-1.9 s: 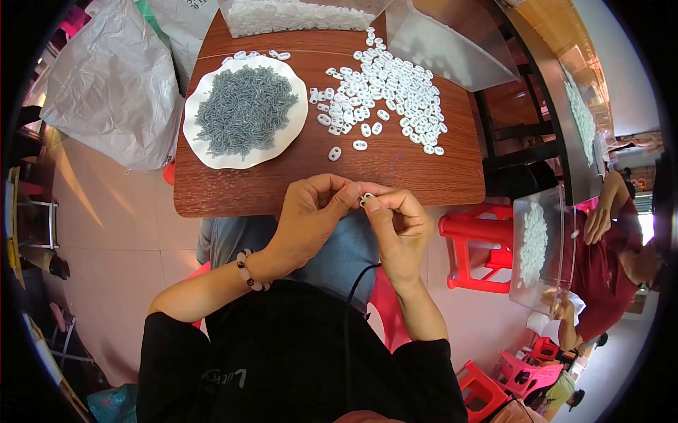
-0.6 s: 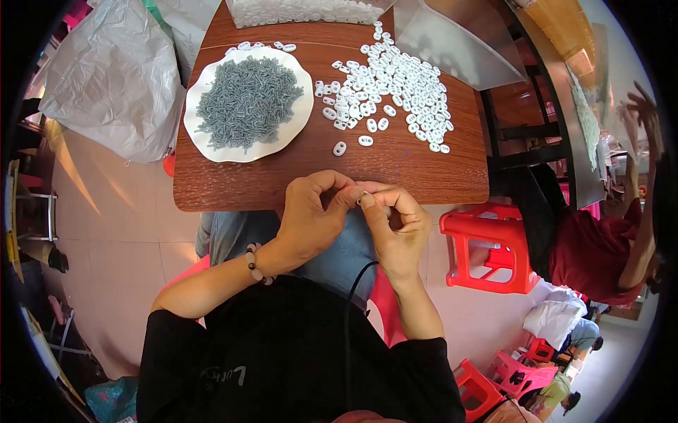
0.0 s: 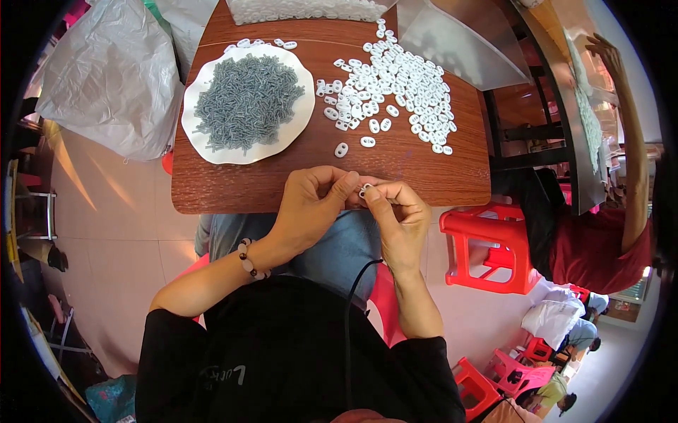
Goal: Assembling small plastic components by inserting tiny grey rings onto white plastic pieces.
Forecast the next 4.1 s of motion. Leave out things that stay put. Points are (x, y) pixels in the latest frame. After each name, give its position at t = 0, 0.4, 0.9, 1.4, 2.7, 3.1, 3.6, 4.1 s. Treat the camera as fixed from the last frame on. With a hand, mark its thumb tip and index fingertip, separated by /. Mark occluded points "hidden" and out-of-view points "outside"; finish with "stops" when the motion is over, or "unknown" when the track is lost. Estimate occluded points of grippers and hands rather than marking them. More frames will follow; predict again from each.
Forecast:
left hand: (355, 177)/(360, 192) (363, 181)/(359, 186) (354, 172)/(366, 185) (363, 186)/(360, 198) (374, 190)/(370, 196) (364, 188)/(371, 194) (366, 187)/(367, 183) (368, 181)/(372, 180)
right hand: (372, 192)/(368, 195) (369, 195)/(367, 198) (383, 186)/(375, 186) (380, 194)/(379, 196) (373, 205)/(378, 196) (374, 203)/(376, 190) (375, 197)/(371, 186) (378, 188)/(375, 179)

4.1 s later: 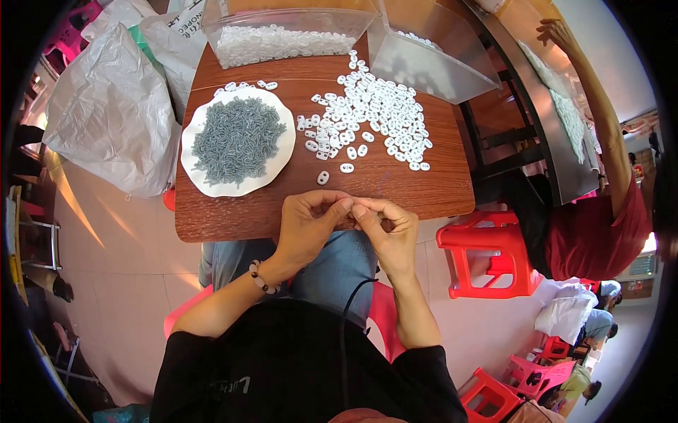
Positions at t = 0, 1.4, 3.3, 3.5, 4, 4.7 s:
left hand: (348, 203)/(353, 202) (347, 213)/(349, 216) (347, 222)/(343, 224) (349, 222)/(344, 224) (342, 206)/(349, 218) (347, 218)/(343, 220)
right hand: (358, 209)/(355, 201) (359, 219)/(358, 212) (358, 224)/(357, 224) (355, 225)/(355, 224) (366, 217)/(361, 216) (359, 220)/(357, 224)

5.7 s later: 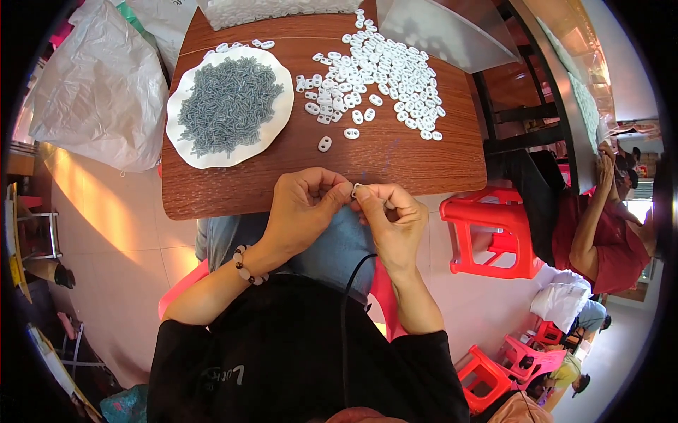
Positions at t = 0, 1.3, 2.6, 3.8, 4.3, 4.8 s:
white oval plastic piece with two holes: (356, 190) (396, 182) (364, 204) (362, 202) (359, 202) (358, 209)
white oval plastic cover piece: (352, 133) hidden (342, 188) (345, 192) (349, 199) (358, 206)
tiny grey plastic pin: hidden (389, 177) (356, 201) (355, 201) hidden hidden
left hand: (350, 185)/(349, 190) (357, 128)/(352, 121) (332, 185)/(344, 179) (337, 189)/(347, 185) (341, 197)/(347, 192) (346, 207)/(354, 212)
right hand: (363, 191)/(359, 195) (404, 183)/(397, 186) (374, 204)/(371, 209) (366, 205)/(370, 207) (362, 208)/(366, 212) (357, 218)/(367, 225)

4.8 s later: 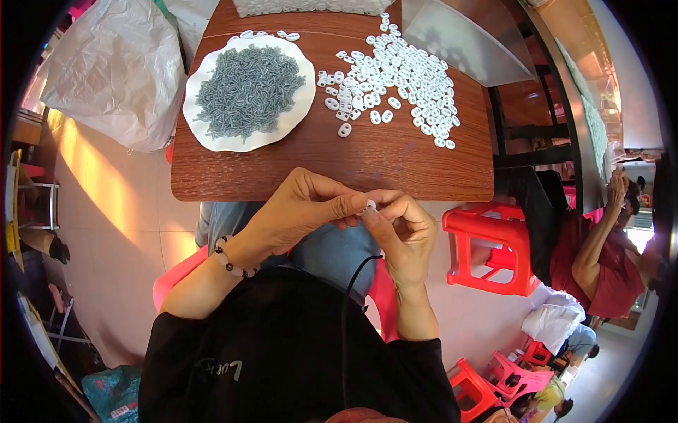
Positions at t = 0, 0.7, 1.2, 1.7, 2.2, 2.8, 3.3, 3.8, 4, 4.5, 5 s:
white oval plastic piece with two holes: (370, 207) (375, 204) (372, 222) (373, 223) (377, 222) (376, 226) stops
white oval plastic cover piece: (370, 204) (374, 202) (373, 213) (375, 217) (377, 214) (377, 218) (376, 218) (380, 217) (381, 219) stops
left hand: (359, 203)/(365, 209) (367, 198)/(373, 207) (366, 205)/(370, 217) (371, 208)/(370, 221) (368, 207)/(372, 224) (372, 216)/(372, 224) (372, 217)/(372, 224) (371, 222)/(373, 233) (372, 223)/(374, 233) stops
right hand: (368, 215)/(377, 224) (371, 212)/(379, 222) (375, 231)/(371, 185) (376, 240)/(362, 191) (374, 242)/(367, 194) (379, 241)/(364, 193) (376, 241)/(360, 192) (383, 241)/(365, 204) (384, 242)/(364, 206) (383, 242)/(363, 208) (385, 244)/(364, 213)

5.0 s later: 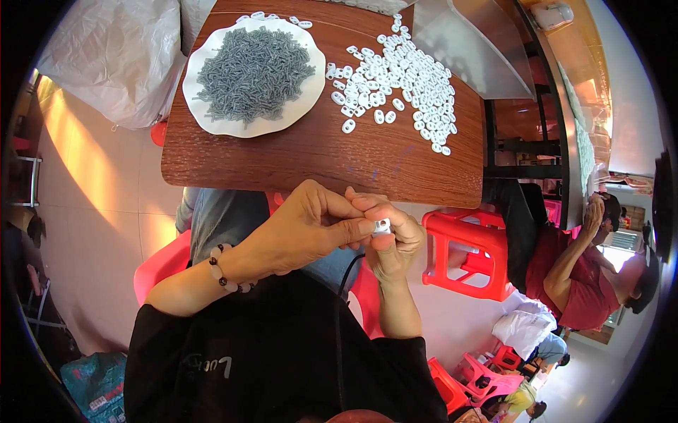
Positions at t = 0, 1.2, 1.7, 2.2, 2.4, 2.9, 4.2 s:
white oval plastic piece with two holes: (381, 228) (373, 196) (377, 202) stops
white oval plastic cover piece: (382, 224) (373, 194) (376, 199) stops
left hand: (376, 228)/(378, 235) (361, 196)/(369, 204) (365, 205)/(373, 211) stops
right hand: (387, 245)/(366, 211) (418, 199)/(360, 174) (383, 211)/(360, 179) (393, 213)/(362, 180) (395, 215)/(362, 181) (414, 212)/(362, 177) (389, 218)/(364, 182)

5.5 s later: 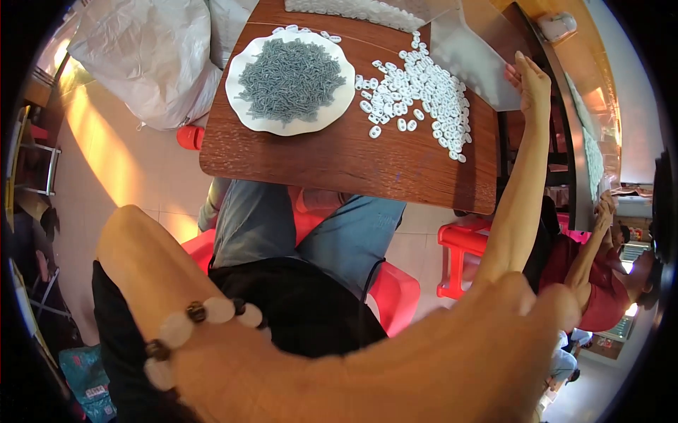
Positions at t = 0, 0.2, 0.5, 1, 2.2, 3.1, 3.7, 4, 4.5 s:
white oval plastic piece: hidden hidden hidden hidden (353, 161) (336, 185) (352, 172) hidden hidden
left hand: (475, 354)/(499, 306) (432, 306)/(453, 273) (336, 247)/(348, 246) (324, 241)/(330, 243) (331, 190)/(336, 190) (326, 183)/(329, 187) (323, 171)/(330, 174) (278, 130)/(280, 118) (282, 43)/(278, 41)
right hand: (519, 54)/(515, 57) (507, 66)/(502, 66) (420, 107)/(420, 107) (389, 120)/(381, 110) (367, 157)/(363, 162) (340, 181)/(336, 173) (350, 176)/(349, 176) (377, 177)/(372, 184) (401, 177)/(392, 185)

